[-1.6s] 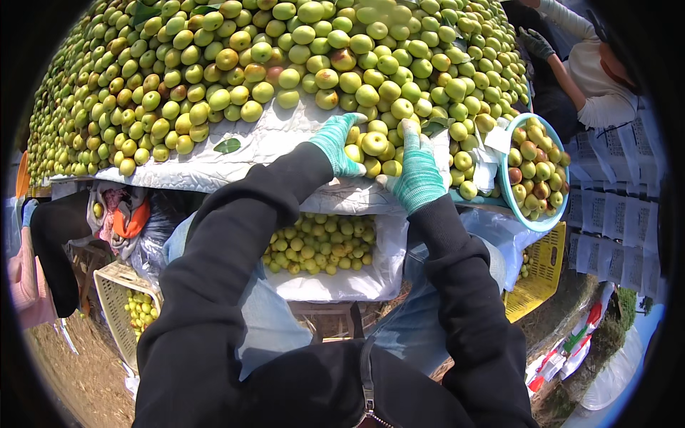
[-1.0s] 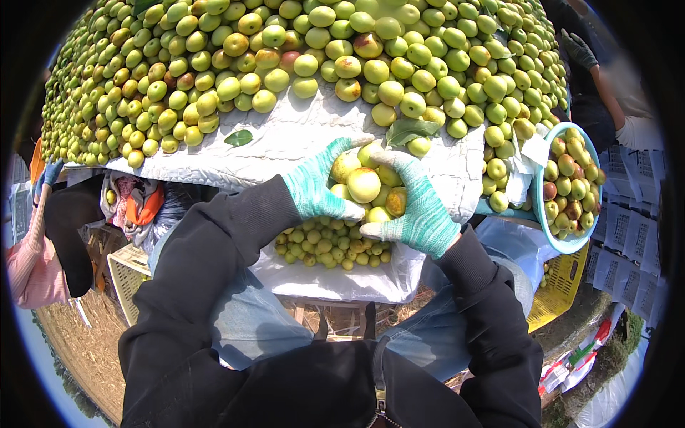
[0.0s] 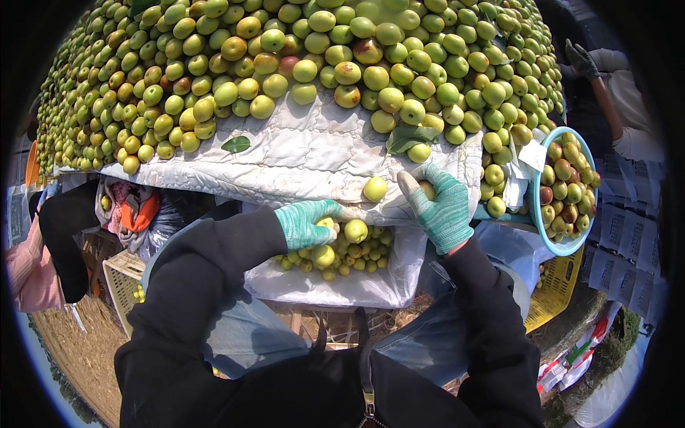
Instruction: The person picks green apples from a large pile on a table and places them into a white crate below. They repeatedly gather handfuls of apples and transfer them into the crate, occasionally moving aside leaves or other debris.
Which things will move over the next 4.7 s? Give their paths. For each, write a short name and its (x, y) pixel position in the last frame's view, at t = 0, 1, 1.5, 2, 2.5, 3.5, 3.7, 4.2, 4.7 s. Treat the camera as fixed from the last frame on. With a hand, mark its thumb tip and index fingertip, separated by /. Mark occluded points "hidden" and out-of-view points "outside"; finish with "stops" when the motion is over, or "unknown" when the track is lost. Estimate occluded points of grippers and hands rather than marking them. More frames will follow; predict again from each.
blemished yellow apple: hidden (389, 103) (284, 129) (345, 154) (380, 188) (424, 158) (432, 153) (442, 143) (439, 148)
pair of large green apples: hidden hidden hidden (392, 179) (395, 226) (447, 164) (460, 169) (469, 158) (470, 167)
left hand: (339, 234)/(354, 220) (361, 129)/(387, 110) (303, 135)/(296, 119) (363, 188)/(354, 130) (378, 214)/(393, 164) (449, 159)/(444, 100) (265, 41)/(241, 27) (318, 60)/(304, 48) (350, 78)/(343, 51)
right hand: (399, 185)/(409, 184) (498, 128)/(496, 104) (391, 122)/(398, 86) (376, 207)/(386, 156) (389, 196)/(365, 170) (483, 126)/(436, 122) (491, 131)/(457, 138) (498, 128)/(466, 130) (501, 128)/(453, 118)

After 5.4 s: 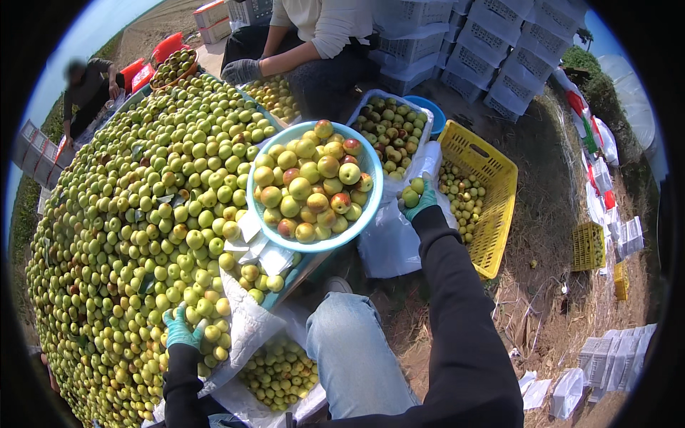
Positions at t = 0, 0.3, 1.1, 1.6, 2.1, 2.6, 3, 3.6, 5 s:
blemished yellow apple: (343, 234) (392, 206) (398, 200) hidden hidden hidden hidden hidden hidden
pair of large green apples: (413, 192) (403, 210) (412, 207) (403, 177) (423, 233) (367, 325) (291, 402) (253, 354) (225, 356)
few small yellow-green apples: hidden hidden (243, 405) (257, 412) (259, 406) (256, 388) hidden hidden hidden
handful of green apples: hidden hidden hidden hidden hidden (206, 350) (206, 350) (206, 350) (215, 373)
left hand: (203, 327)/(183, 304) (197, 320)/(178, 304) (223, 393)/(235, 390) (239, 398)/(248, 400) (245, 392)/(242, 390) (234, 381)/(252, 380) (243, 388)/(245, 391) (220, 370)/(186, 356) (187, 360)/(208, 351)
right hand: (427, 172)/(413, 181) (418, 192)/(398, 197) (430, 192)/(407, 190) (419, 160)/(400, 163) (422, 221)/(422, 214) (364, 278)/(332, 302) (276, 373)/(265, 380) (234, 356)/(234, 341) (215, 363)/(209, 345)

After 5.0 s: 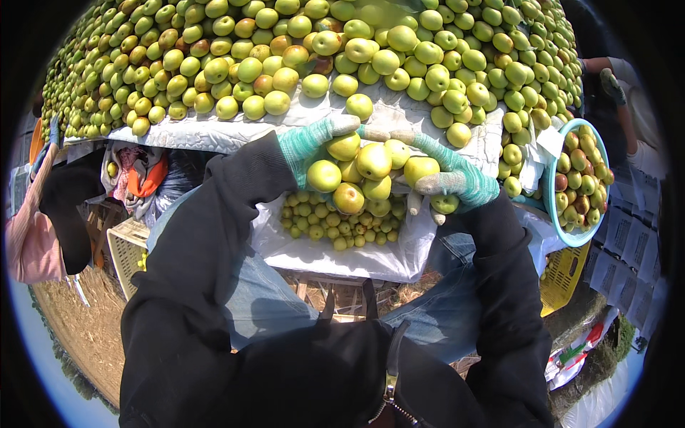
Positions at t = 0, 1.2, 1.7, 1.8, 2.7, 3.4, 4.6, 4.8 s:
pair of large green apples: (431, 186) (554, 256) hidden hidden hidden hidden hidden hidden
handful of green and reddish apples: hidden hidden (393, 138) (393, 138) (363, 135) (326, 199) hidden hidden
yellow-red apple: hidden hidden hidden hidden (389, 149) (385, 218) (493, 161) (588, 215)
left hand: (357, 122)/(380, 139) (400, 102)/(405, 65) (358, 159)/(384, 101) (355, 164)/(384, 99) (365, 175)/(369, 99) (298, 167)/(332, 173) (306, 105)/(305, 68) (313, 108)/(311, 70)
right hand: (427, 186)/(396, 139) (563, 250)/(556, 226) (553, 74)/(572, 65) (530, 78)/(545, 61) (362, 169)/(387, 96) (365, 237)/(361, 197) (480, 169)/(498, 139) (584, 209)/(599, 214)

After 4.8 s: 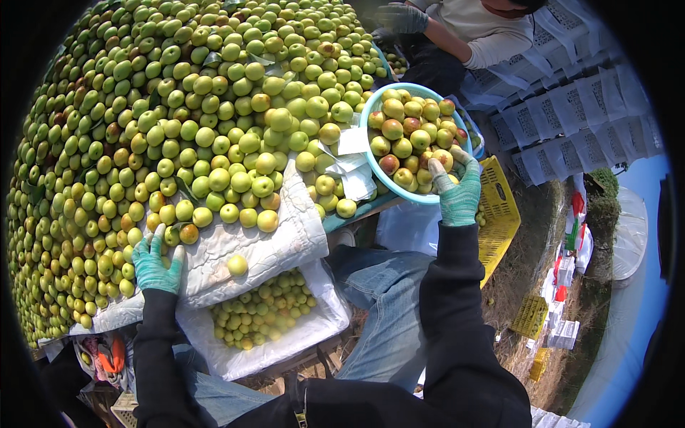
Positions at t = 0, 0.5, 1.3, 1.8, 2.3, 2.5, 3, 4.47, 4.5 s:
yellow-red apple: (441, 162) (473, 186) hidden hidden hidden hidden hidden hidden hidden
handful of green apples: hidden hidden hidden (207, 248) (199, 250) (209, 256) (223, 299) hidden hidden
small white paper slip: (353, 140) (353, 140) (353, 140) (353, 140) (353, 140) (353, 140) (353, 140) (349, 140) (334, 142)
left hand: (178, 255)/(160, 229) (178, 249)/(162, 226) (203, 259)/(186, 236) (203, 277)/(173, 236) (202, 272)/(172, 225) (210, 277)/(184, 224) (224, 318)/(216, 275) (185, 313)/(181, 295) (208, 296)/(207, 278)
right hand: (430, 162)/(453, 149) (457, 181)/(471, 170) (472, 160)/(482, 155) (257, 233)/(251, 213) (234, 279)/(209, 238) (223, 282)/(205, 225) (238, 321)/(216, 272) (338, 147)/(351, 139) (341, 143)/(353, 140)

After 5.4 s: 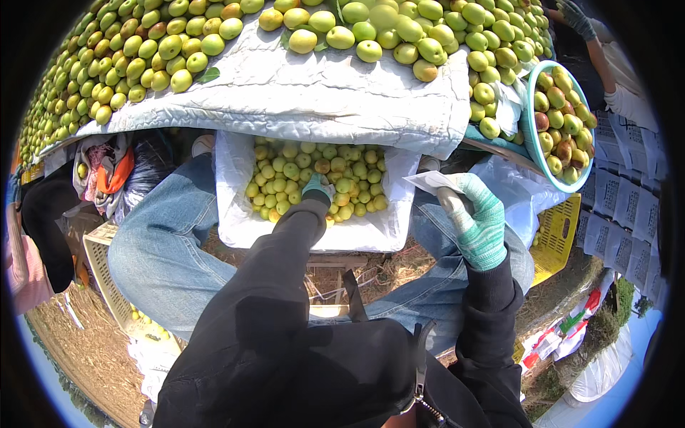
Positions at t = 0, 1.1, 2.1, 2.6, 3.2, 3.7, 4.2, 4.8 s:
small white paper slip: (430, 182) (283, 175) stops
handful of yellow-green apples: hidden hidden (329, 32) (329, 32) (293, 127) hidden hidden hidden
left hand: (319, 176)/(322, 176) (271, 228)/(268, 229) (315, 70)/(315, 50) (307, 44)/(305, 25) (246, 81)/(300, 106) (218, 135)/(237, 136) (120, 190)/(116, 167) (302, 4)/outside
right hand: (441, 199)/(441, 184) (366, 229)/(367, 229) (341, 57)/(346, 29) (338, 39)/(344, 24) (325, 141)/(315, 129) (354, 154)/(347, 140) (351, 179)/(352, 154) (354, 173)/(356, 149)

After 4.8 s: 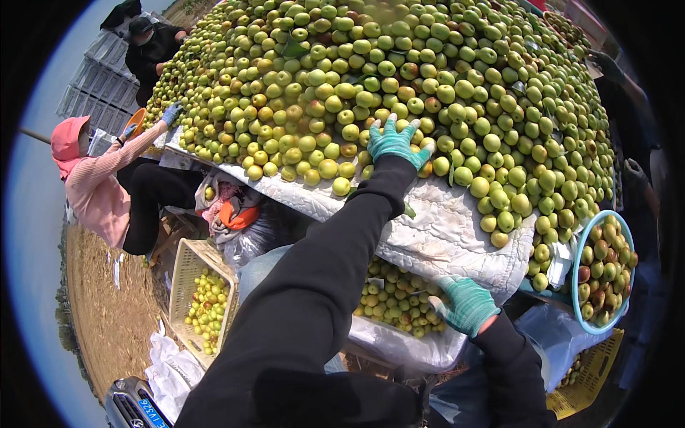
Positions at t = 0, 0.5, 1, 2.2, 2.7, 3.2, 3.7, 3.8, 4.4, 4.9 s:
handful of yellow-green apples: hidden hidden (420, 161) (419, 186) (406, 266) (402, 263) hidden hidden hidden hidden
handful of green apples: hidden hidden hidden hidden hidden (493, 216) (497, 215) (497, 213) (453, 248) (473, 261)
left hand: (427, 150)/(412, 121) (338, 167)/(332, 152) (356, 187)/(346, 149) (406, 198)/(418, 167) (407, 224)/(430, 249) (413, 278)/(416, 265) (478, 246)/(484, 179) (476, 243)/(484, 176) (435, 283)/(460, 229) (432, 231)/(440, 217)
right hand: (432, 302)/(439, 284) (413, 221)/(417, 205) (437, 309)/(433, 286) (414, 214)/(426, 169) (433, 291)/(435, 250) (425, 281)/(428, 253) (487, 242)/(525, 201) (488, 242)/(527, 197) (450, 284)/(462, 224) (450, 272)/(456, 262)

